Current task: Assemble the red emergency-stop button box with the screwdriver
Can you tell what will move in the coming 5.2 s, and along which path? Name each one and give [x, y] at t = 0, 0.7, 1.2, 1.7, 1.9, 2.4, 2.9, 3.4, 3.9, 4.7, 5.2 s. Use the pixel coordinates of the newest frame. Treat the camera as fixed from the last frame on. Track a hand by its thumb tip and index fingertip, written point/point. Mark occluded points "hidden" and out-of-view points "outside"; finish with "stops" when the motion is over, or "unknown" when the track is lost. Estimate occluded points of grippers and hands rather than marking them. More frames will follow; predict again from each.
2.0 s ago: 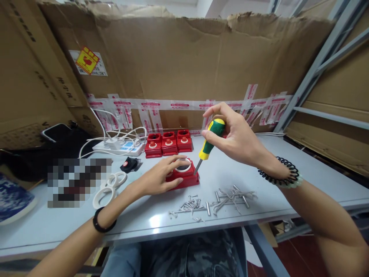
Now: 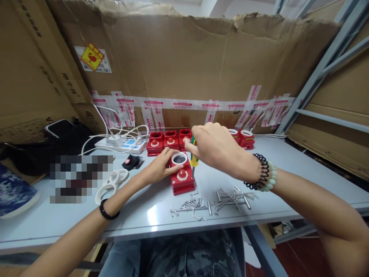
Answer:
green and yellow screwdriver: [194, 157] [195, 154] [195, 155] [194, 153] [195, 153] [197, 153] [200, 153] [198, 151] [197, 152] [199, 153] [202, 151]
left hand: [182, 165]/[181, 155] [182, 167]/[183, 155] [182, 166]/[182, 156] [182, 166]/[183, 154] [182, 166]/[183, 155] [182, 166]/[183, 155] [182, 166]/[183, 155] [182, 166]/[182, 156] [182, 166]/[183, 155] [182, 166]/[183, 156] [186, 171]/[189, 163]
right hand: [185, 141]/[195, 145] [191, 153]/[188, 149] [188, 152]/[188, 148] [186, 146]/[188, 143] [191, 151]/[183, 145] [191, 144]/[187, 135] [196, 145]/[187, 125] [197, 152]/[184, 134] [194, 143]/[189, 138] [194, 149]/[188, 131] [200, 146]/[193, 129]

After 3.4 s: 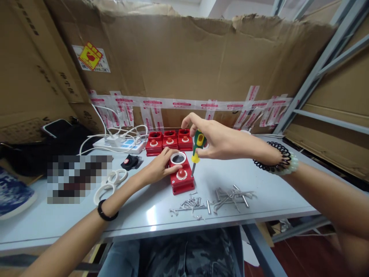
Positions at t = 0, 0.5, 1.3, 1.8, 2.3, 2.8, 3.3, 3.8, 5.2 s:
green and yellow screwdriver: [197, 151] [196, 151] [198, 152] [201, 150] [207, 148] [194, 150] [191, 150] [189, 154] [187, 152]
red button box base: [183, 188] [182, 188] [183, 188] [183, 189] [185, 187] [179, 182] [175, 179] stops
white plastic ring: [178, 158] [178, 158] [178, 158] [178, 157] [178, 157] [173, 158] [168, 160] stops
left hand: [181, 166]/[182, 155] [181, 166]/[182, 155] [182, 166]/[182, 155] [185, 170]/[188, 162] [196, 196]/[194, 185] [179, 168]/[183, 156] [179, 167]/[174, 159] stops
right hand: [196, 151]/[183, 134] [193, 143]/[188, 137] [193, 148]/[187, 131] [199, 145]/[192, 128] [207, 142]/[201, 127] [189, 142]/[187, 140] [185, 142]/[187, 140] [180, 141]/[187, 145] [185, 152]/[185, 148]

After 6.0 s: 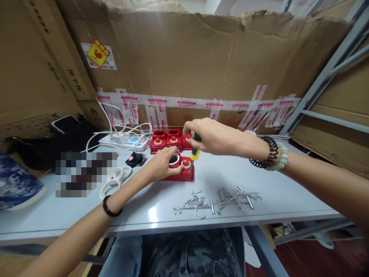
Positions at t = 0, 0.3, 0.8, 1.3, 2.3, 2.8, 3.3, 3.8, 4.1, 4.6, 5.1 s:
green and yellow screwdriver: [195, 152] [196, 152] [194, 150] [197, 151] [192, 151] [192, 151] [195, 151] [194, 150] [198, 144] [209, 182] [206, 185]
right hand: [189, 140]/[189, 140] [187, 141]/[195, 140] [186, 141]/[192, 139] [194, 144]/[181, 131] [190, 144]/[186, 139] [186, 144]/[189, 141] [192, 143]/[184, 132] [191, 146]/[187, 139] [197, 138]/[195, 132] [186, 166]/[197, 166] [191, 169]/[192, 167]

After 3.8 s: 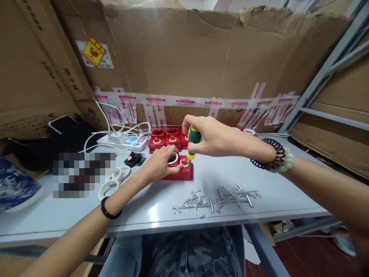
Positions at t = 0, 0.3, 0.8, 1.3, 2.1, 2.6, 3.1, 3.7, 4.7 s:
green and yellow screwdriver: [192, 149] [196, 143] [208, 181] [205, 184] [226, 170] [222, 167] [219, 169] [173, 170] [257, 181]
red button box cover: [179, 165] [179, 165] [178, 164] [177, 164] [176, 153] [190, 148] [187, 147] [144, 156] [194, 147]
white plastic ring: [172, 158] [172, 158] [172, 158] [171, 157] [168, 149] [182, 142] [179, 140] [134, 153] [180, 143]
left hand: [181, 164]/[178, 156] [182, 164]/[178, 155] [180, 163]/[176, 157] [179, 163]/[176, 156] [180, 150]/[174, 146] [193, 145]/[191, 137] [175, 132]/[181, 139] [141, 155]/[148, 152] [185, 154]/[185, 135]
right hand: [189, 145]/[186, 138] [195, 136]/[193, 131] [185, 165]/[196, 165] [190, 168]/[191, 166] [204, 143]/[210, 148] [199, 139]/[207, 150] [199, 139]/[206, 151] [155, 147]/[168, 150] [219, 130]/[222, 152]

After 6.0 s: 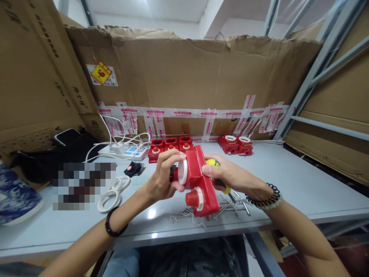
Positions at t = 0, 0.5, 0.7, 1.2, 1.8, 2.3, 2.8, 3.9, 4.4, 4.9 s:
green and yellow screwdriver: [224, 183] [204, 175] [205, 172] [212, 165] [211, 164] [208, 167] [211, 164] [208, 167] [212, 159] [212, 162]
red button box cover: [198, 181] [185, 168] [185, 167] [191, 160] [189, 159] [188, 166] [190, 164] [187, 162] [196, 159] [195, 159]
white plastic ring: [183, 170] [176, 163] [176, 163] [183, 159] [182, 158] [179, 164] [182, 162] [173, 159] [132, 168] [114, 189]
left hand: [183, 191]/[184, 154] [174, 154]/[185, 154] [172, 156]/[181, 145] [182, 171]/[184, 147] [182, 173]/[183, 150] [177, 156]/[175, 173] [182, 168]/[183, 153] [174, 160]/[177, 157] [135, 174]/[133, 163] [121, 195]/[125, 178]
right hand: [197, 168]/[190, 166] [199, 173]/[182, 155] [194, 178]/[185, 151] [193, 181]/[196, 138] [191, 179]/[196, 140] [190, 184]/[192, 144] [192, 181]/[194, 143] [190, 182]/[191, 144] [193, 174]/[203, 142] [194, 172]/[197, 141]

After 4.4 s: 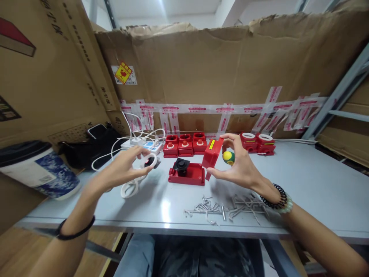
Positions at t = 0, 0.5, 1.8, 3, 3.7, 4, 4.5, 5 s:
green and yellow screwdriver: [229, 156] [230, 159] [234, 154] [214, 167] [209, 175] [205, 181] [212, 172] [212, 172]
red button box cover: [212, 155] [212, 155] [215, 150] [178, 148] [188, 175] [187, 172] [192, 170] [195, 169]
white plastic ring: [149, 161] [134, 180] hidden hidden hidden hidden hidden hidden
black plastic insert: [181, 165] [181, 165] [179, 159] hidden [151, 162] stops
left hand: [152, 167]/[150, 156] [140, 185]/[143, 171] [182, 166]/[183, 154] [186, 160]/[183, 133] [187, 150]/[177, 162] [179, 150]/[176, 157] [186, 153]/[177, 165] [184, 153]/[181, 164]
right hand: [209, 171]/[220, 139] [210, 169]/[214, 137] [211, 161]/[225, 140] [200, 178]/[201, 157] [199, 185]/[204, 173] [195, 187]/[190, 172] [201, 186]/[201, 158] [202, 192]/[200, 160]

